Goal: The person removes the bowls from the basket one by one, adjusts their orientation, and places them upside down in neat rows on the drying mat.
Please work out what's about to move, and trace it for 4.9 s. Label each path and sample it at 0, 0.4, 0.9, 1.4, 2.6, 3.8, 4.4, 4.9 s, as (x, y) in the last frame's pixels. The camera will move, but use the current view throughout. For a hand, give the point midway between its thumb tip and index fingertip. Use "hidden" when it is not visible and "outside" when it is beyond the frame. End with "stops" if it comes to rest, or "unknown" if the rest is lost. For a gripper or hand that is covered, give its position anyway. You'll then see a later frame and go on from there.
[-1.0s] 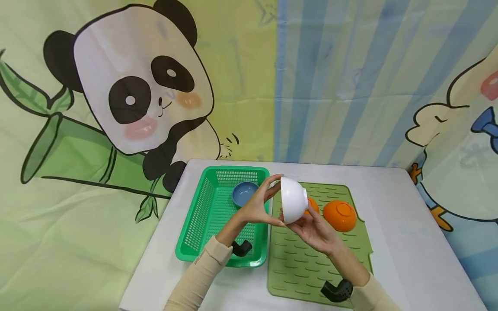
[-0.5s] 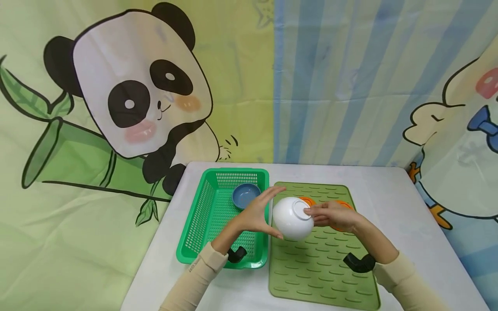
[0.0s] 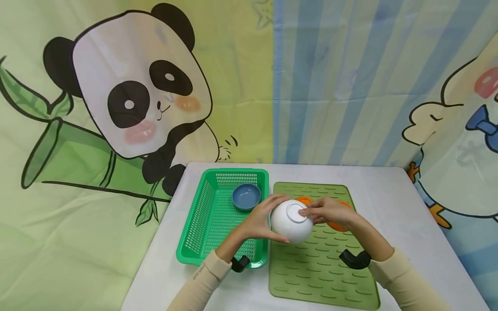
white bowl: (292, 221) (291, 218) (289, 214) (291, 216) (304, 260) stops
left hand: (288, 221) (286, 218) (284, 215) (286, 219) (300, 262) stops
right hand: (301, 212) (300, 205) (303, 212) (302, 217) (311, 259) stops

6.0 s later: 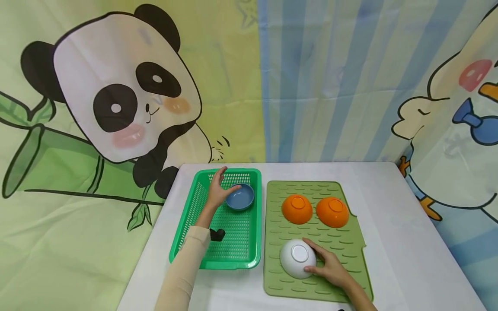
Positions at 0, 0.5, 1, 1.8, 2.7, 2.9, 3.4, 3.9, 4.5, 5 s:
blue bowl: (240, 197) (240, 197) (241, 196) (241, 196) (237, 195) (234, 191) (252, 188) (272, 198) (275, 201) (274, 203)
left hand: (230, 176) (234, 193) (237, 195) (239, 194) (235, 193) (230, 190) (245, 187) (265, 196) (268, 198) (263, 197)
right hand: (303, 255) (304, 255) (303, 255) (303, 255) (305, 253) (309, 241) (291, 208) (277, 206) stops

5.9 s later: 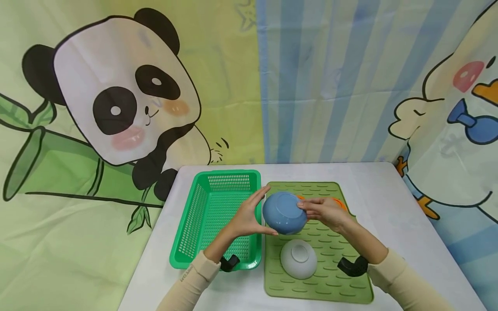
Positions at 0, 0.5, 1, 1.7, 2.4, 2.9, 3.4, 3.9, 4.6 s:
blue bowl: (285, 213) (283, 214) (277, 209) (285, 209) (338, 241) (344, 257) stops
left hand: (273, 211) (273, 215) (266, 209) (274, 213) (331, 242) (336, 257) (333, 261) stops
right hand: (300, 204) (296, 204) (295, 197) (296, 212) (349, 243) (350, 260) stops

